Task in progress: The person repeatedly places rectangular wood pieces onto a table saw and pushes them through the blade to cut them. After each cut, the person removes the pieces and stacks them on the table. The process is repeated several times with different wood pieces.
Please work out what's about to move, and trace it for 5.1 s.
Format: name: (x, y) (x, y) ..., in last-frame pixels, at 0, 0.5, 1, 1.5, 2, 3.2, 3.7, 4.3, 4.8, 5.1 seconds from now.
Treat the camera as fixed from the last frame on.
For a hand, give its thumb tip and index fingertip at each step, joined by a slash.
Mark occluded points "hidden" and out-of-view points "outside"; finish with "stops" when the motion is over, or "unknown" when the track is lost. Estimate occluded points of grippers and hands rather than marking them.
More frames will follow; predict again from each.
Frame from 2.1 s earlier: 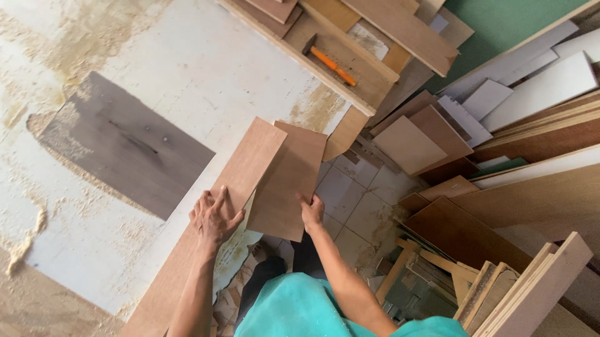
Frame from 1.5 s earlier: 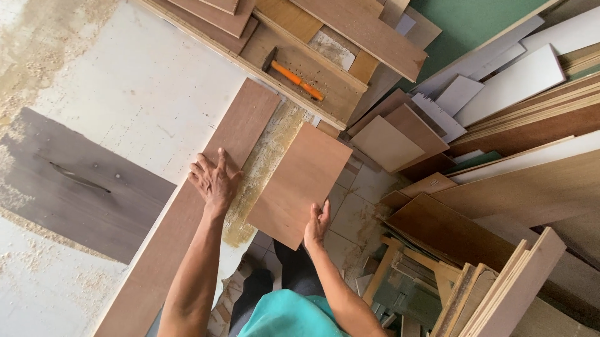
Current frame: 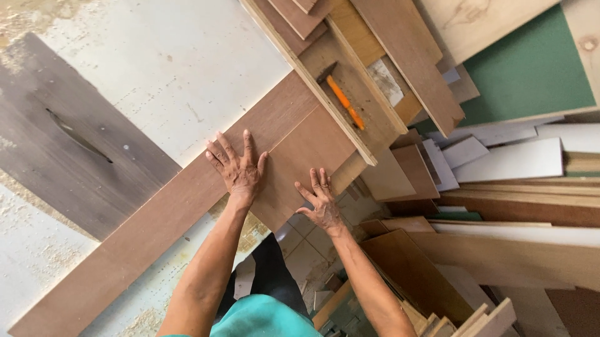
wide rectangular plywood board: (302, 167) (283, 149) (266, 127) (254, 106) (236, 86) (158, 7) (146, 10) stops
long plywood strip: (169, 213) (157, 195) (138, 172) (122, 150) (102, 129) (10, 202) stops
stack of plywood strips: (300, 13) (300, 13) (300, 13) (300, 13) (300, 13) (300, 13) (300, 13) outside outside outside
left hand: (268, 155)/(246, 132) (252, 136)/(229, 113) (234, 112)/(209, 88) (218, 92)/(191, 66) (198, 69)/(168, 38) outside (252, 12)/outside (213, 229)/(203, 218) (226, 217)/(217, 208) (222, 222)/(215, 212)
right hand: (295, 208)/(295, 182) (281, 198)/(281, 167) (265, 178)/(264, 147) (251, 161)/(249, 129) (238, 143)/(231, 107) (165, 81)/(157, 31) outside outside (261, 1)/outside (261, 0)/outside

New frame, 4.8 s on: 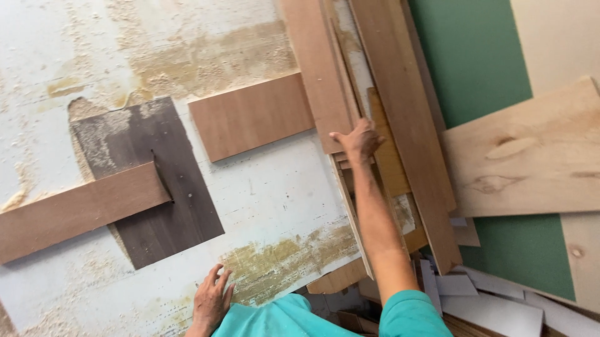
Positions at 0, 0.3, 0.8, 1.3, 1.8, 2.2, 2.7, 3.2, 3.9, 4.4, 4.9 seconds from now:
stack of plywood strips: (319, 70) (313, 69) (302, 142) (277, 179) (280, 191) (277, 221) (257, 287) (243, 317) (252, 315) stops
short plywood strip: hidden hidden (345, 102) (333, 95) (343, 121) (300, 243) (263, 316) hidden hidden hidden hidden
left hand: (233, 283)/(230, 272) (228, 286)/(226, 274) (285, 215)/(280, 205) (257, 250)/(243, 234) (260, 263)/(249, 245) (258, 298)/(247, 275) outside outside outside outside outside
right hand: (329, 135)/(359, 126) (329, 136)/(352, 125) (300, 200)/(311, 192) (357, 151)/(371, 158) (360, 181)/(370, 174) (283, 313)/(298, 287) outside outside outside outside outside

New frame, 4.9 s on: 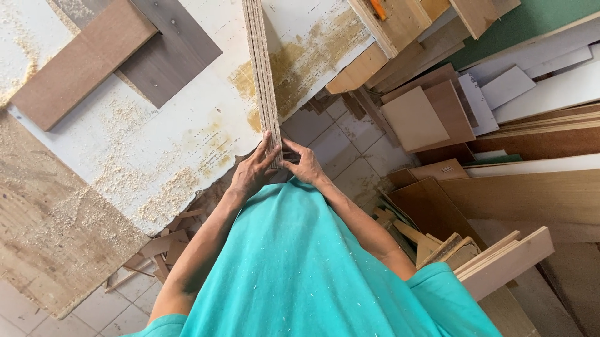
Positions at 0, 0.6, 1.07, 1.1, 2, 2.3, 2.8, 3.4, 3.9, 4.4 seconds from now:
stack of plywood strips: (262, 75) (262, 69) (261, 72) (262, 73) (268, 102) (249, 134) (265, 114) (343, 36) outside outside
left hand: (274, 172)/(280, 147) (279, 168)/(283, 146) (278, 175)/(259, 146) (277, 175)/(256, 146) (259, 170)/(238, 151) (271, 146)/(254, 126) (292, 124)/(271, 109) (376, 15)/(323, 27) (321, 76)/(288, 81) (277, 179)/(272, 190)
right hand: (277, 163)/(281, 137) (277, 161)/(278, 134) (256, 131)/(289, 106) (252, 129)/(290, 102) (293, 168)/(301, 145) (300, 201)/(301, 177) (306, 186)/(310, 157) (388, 87)/(398, 76) outside outside

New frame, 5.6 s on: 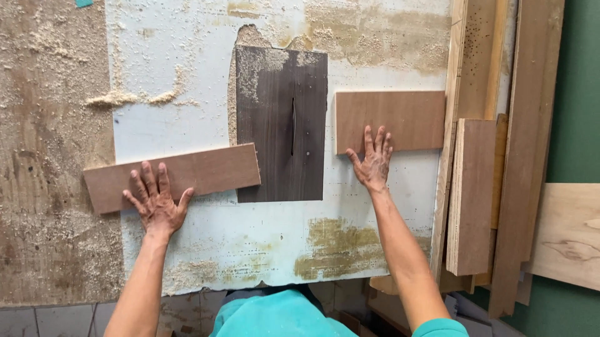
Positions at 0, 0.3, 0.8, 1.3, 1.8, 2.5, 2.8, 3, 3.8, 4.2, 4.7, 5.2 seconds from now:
wide rectangular plywood board: (390, 122) (376, 198) (367, 249) (368, 250) (369, 238) (378, 238) stops
long plywood strip: (172, 178) (181, 224) (263, 226) (357, 186) (335, 200) outside outside outside (393, 313) (404, 304) (412, 290) (423, 272)
left hand: (191, 189)/(162, 161) (213, 251)/(173, 217) (280, 271)/(276, 243) (358, 220)/(373, 198) (361, 255)/(362, 221) outside outside (270, 311)/(268, 302) outside outside outside outside
right hand: (346, 149)/(368, 127) (334, 228)/(354, 205) (341, 288)/(350, 267) (342, 291)/(351, 266) (349, 275)/(355, 255) outside outside outside outside outside (440, 323)/(440, 323) (425, 336)/(419, 336)

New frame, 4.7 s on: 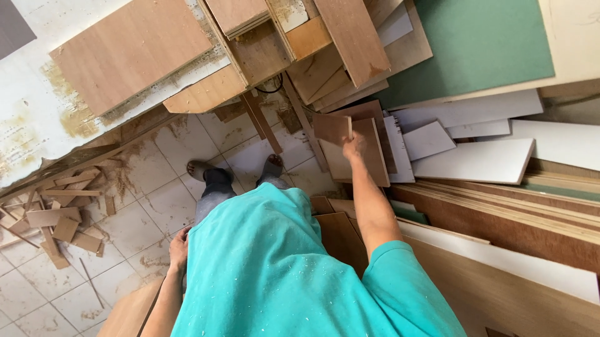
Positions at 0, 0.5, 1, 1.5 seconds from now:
long plywood strip: (333, 128) (335, 103) stops
long plywood strip: (354, 39) (354, 39) (354, 39) outside
left hand: (191, 231)/(193, 225) (195, 228)/(201, 222) (195, 195)/(197, 200) (192, 144)/(189, 142)
right hand: (344, 136)/(347, 137) (330, 158)/(328, 161) (325, 151)/(325, 151) (372, 64)/(366, 73)

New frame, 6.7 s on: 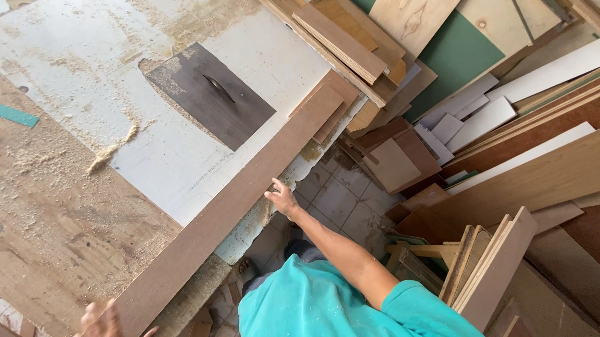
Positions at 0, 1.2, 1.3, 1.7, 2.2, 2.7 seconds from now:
wide rectangular plywood board: (337, 97) (337, 97) (343, 105) (341, 118) (354, 120) (345, 122)
long plywood strip: (223, 213) (290, 139) (299, 134) (294, 127) (283, 128) (285, 124)
left hand: (156, 332)/(113, 301) (328, 128)/(308, 101) (333, 129)/(312, 102) (326, 120)/(316, 95) (321, 108)/(315, 86) (329, 99)/(321, 78)
right hand: (266, 193)/(273, 179) (343, 129)/(344, 128) (345, 127)/(348, 130) (350, 133)/(355, 134) (360, 138)/(360, 139) (353, 133)/(355, 140)

